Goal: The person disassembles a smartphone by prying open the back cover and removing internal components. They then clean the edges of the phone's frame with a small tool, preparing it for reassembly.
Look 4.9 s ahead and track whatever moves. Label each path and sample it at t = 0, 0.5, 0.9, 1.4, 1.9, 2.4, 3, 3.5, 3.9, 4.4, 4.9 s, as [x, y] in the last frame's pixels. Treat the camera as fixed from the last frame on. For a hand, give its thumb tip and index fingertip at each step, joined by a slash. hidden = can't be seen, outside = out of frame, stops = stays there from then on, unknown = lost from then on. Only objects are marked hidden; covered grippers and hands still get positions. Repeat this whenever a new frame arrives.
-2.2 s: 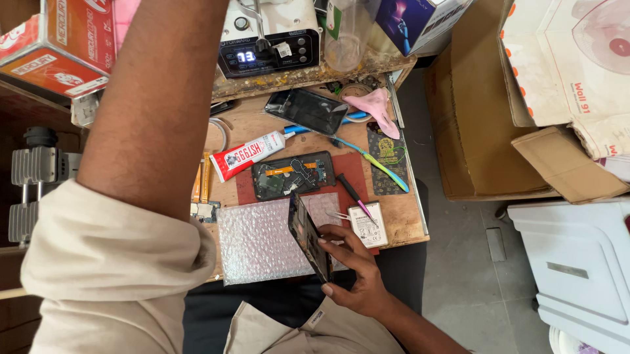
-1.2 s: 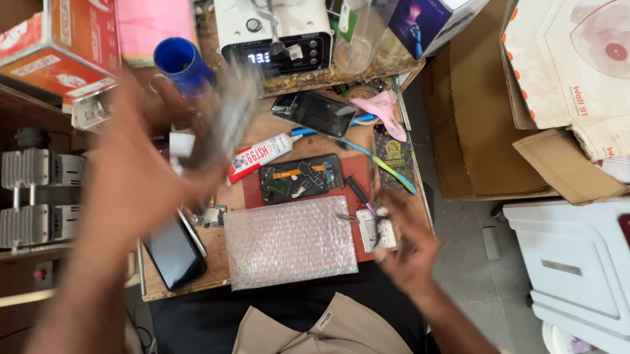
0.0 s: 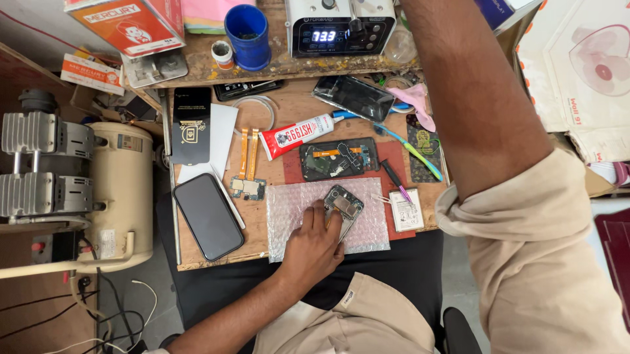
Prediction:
phone mid-frame: [335, 216] [335, 216] [335, 216] [333, 214] [329, 213] [322, 218] [326, 229] [311, 216] [320, 211] stops
phone display panel with gold back: hidden hidden hidden hidden [332, 215] [322, 218] [326, 229] [311, 217] [320, 215] stops
thin metal blade: [381, 199] [381, 199] [381, 199] [381, 199] [381, 199] [381, 199] [381, 199] [368, 199] [374, 194] [350, 191] [347, 195]
left hand: [337, 245]/[330, 216] [337, 244]/[330, 213] [337, 242]/[329, 214] [335, 243]/[328, 212] [329, 237]/[307, 191] [323, 246]/[327, 185] [298, 246]/[339, 199] [278, 199]/[326, 200] [288, 199]/[336, 199] [295, 203]/[343, 206] [295, 206]/[343, 208]

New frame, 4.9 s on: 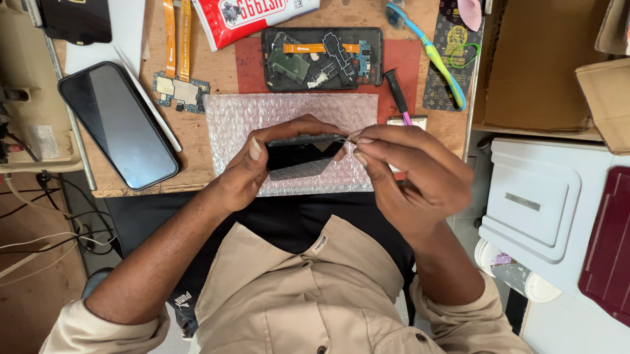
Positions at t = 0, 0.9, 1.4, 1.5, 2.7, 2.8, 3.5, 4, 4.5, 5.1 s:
phone mid-frame: [304, 152] [307, 153] [312, 162] [313, 163] [298, 146] [300, 148] [307, 158] [307, 160] [309, 162] [311, 166]
phone display panel with gold back: [304, 158] [307, 156] [312, 165] [312, 166] [298, 150] [300, 152] [307, 161] [307, 163] [315, 167] [316, 172]
thin metal blade: [351, 140] [356, 150] [363, 161] [363, 163] [350, 136] [353, 137] [360, 149] [360, 152] [344, 157] [344, 162]
left hand: [255, 147]/[338, 133] [264, 167]/[335, 144] [269, 170]/[341, 156] [270, 168]/[343, 157] [250, 146]/[327, 141] [255, 152]/[327, 141] [262, 162]/[340, 156] [280, 171]/[341, 151] [326, 170]/[313, 168] [334, 171]/[309, 160]
right hand: [359, 143]/[368, 137] [354, 149]/[364, 149] [358, 157]/[367, 160] [357, 160]/[368, 163] [358, 144]/[371, 144] [357, 146]/[372, 153] [363, 154]/[372, 155] [355, 154]/[363, 153] [352, 160]/[361, 161] [349, 175]/[351, 171]

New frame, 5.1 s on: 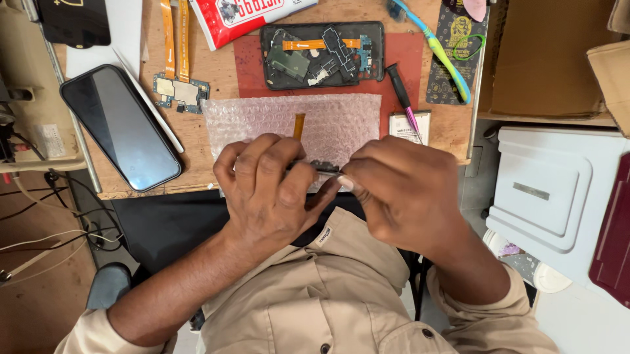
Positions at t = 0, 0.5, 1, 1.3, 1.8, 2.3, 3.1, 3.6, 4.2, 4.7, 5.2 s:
phone mid-frame: [311, 167] [294, 162] [261, 164] [256, 162] [249, 158] [242, 161] [280, 148] [307, 167] [309, 184] [310, 189] [316, 170]
phone display panel with gold back: [317, 173] [294, 168] [259, 170] [254, 167] [247, 169] [238, 178] [296, 159] [311, 178] [319, 184] [312, 172] [319, 154]
orange flex ribbon cable: [298, 128] [297, 129] [287, 135] [279, 136] [283, 130] [278, 134] [258, 114] [272, 127] [276, 173] [272, 189] [268, 205]
thin metal blade: [337, 174] [315, 173] [298, 180] [304, 187] [305, 186] [297, 189] [343, 133] [366, 131] [396, 130] [348, 196] [355, 175]
left hand: [335, 172]/[309, 162] [314, 173]/[279, 150] [291, 174]/[228, 156] [270, 159]/[212, 147] [241, 155]/[187, 140] [224, 162]/[175, 146] [279, 177]/[287, 139] [300, 198]/[318, 127] [329, 229]/[316, 144] [341, 209]/[306, 165] [319, 175]/[302, 157]
right hand: [350, 176]/[352, 172] [333, 181]/[327, 176] [308, 185]/[313, 185] [318, 191]/[317, 189] [322, 189]/[322, 189] [306, 195]/[317, 196] [342, 165]/[342, 140] [325, 165]/[340, 153] [414, 141]/[409, 133] [367, 199]/[365, 191] [365, 183]/[358, 172]

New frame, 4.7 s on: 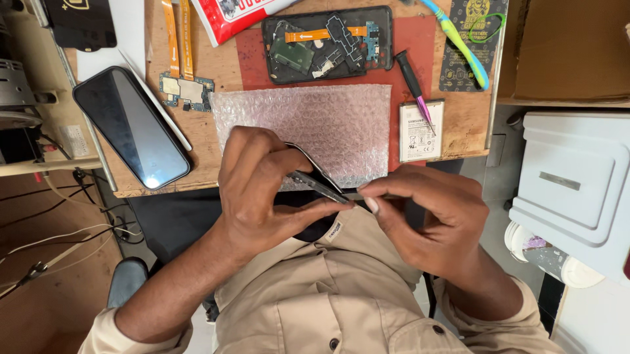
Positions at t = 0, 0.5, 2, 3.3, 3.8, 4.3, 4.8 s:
phone mid-frame: [313, 185] [318, 165] [279, 109] [282, 108] [279, 117] [260, 134] [286, 197]
phone display panel with gold back: [315, 167] [322, 148] hidden hidden hidden [257, 93] [260, 95]
orange flex ribbon cable: [275, 186] [271, 202] [289, 125] [345, 83] [338, 29] [347, 48] [347, 48]
thin metal blade: [352, 192] [359, 171] hidden hidden [367, 127] stops
left hand: [346, 205]/[307, 160] [322, 170]/[303, 152] [243, 80]/[236, 62] [243, 83]/[235, 67] [238, 100]/[225, 83] [216, 126]/[201, 109] [265, 231]/[271, 216]
right hand: [373, 195]/[371, 186] [370, 179]/[362, 167] [322, 158]/[324, 147] [371, 118]/[375, 112] [390, 52]/[379, 45] [416, 57]/[409, 40] [366, 134]/[365, 117]

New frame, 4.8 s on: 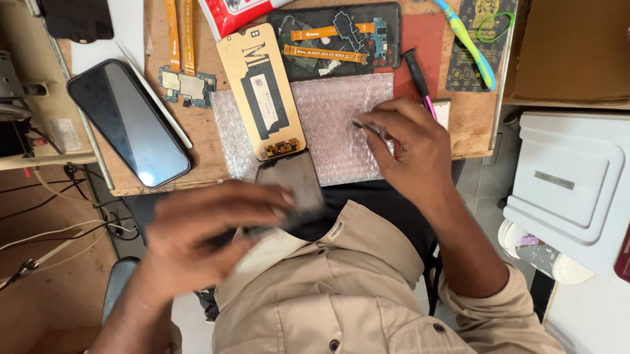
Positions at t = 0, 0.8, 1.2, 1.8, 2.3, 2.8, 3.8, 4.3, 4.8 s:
phone mid-frame: [285, 197] [302, 218] [316, 243] [336, 185] [311, 131] [309, 134] stops
phone display panel with gold back: [261, 93] [267, 90] [321, 73] [526, 39] [530, 35] [476, 32] [484, 40] stops
thin metal blade: [362, 126] hidden hidden [381, 132] hidden hidden [373, 146] [372, 140] [375, 146]
blue and green toothbrush: [463, 33] [463, 33] [463, 33] [463, 33] [463, 33] [455, 43] stops
left hand: [266, 231]/[272, 216] [298, 275]/[280, 276] [282, 333]/[306, 309] [294, 235]/[310, 230] [246, 152]/[234, 98] [279, 171]/[259, 106] [273, 170]/[252, 108] [275, 169]/[254, 113] [275, 169]/[255, 115]
right hand: [365, 133]/[364, 116] [298, 124]/[315, 124] [343, 119]/[346, 119] [547, 67]/[549, 63] [581, 39]/[582, 32] [509, 52]/[521, 33] [358, 156]/[374, 148] [369, 153]/[381, 158] [376, 156]/[382, 154]

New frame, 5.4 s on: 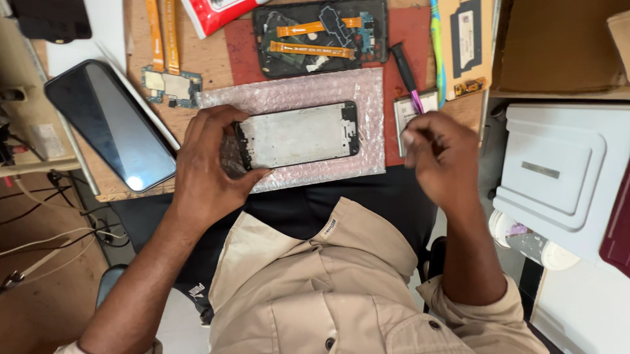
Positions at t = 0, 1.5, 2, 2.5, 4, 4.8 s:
thin metal blade: [408, 136] hidden [359, 146] [367, 143] hidden hidden
right hand: [410, 135]/[408, 139] [410, 121]/[411, 115] [371, 157]/[364, 152] [380, 151]/[374, 148] [383, 153]/[374, 146] [480, 81]/[484, 81]

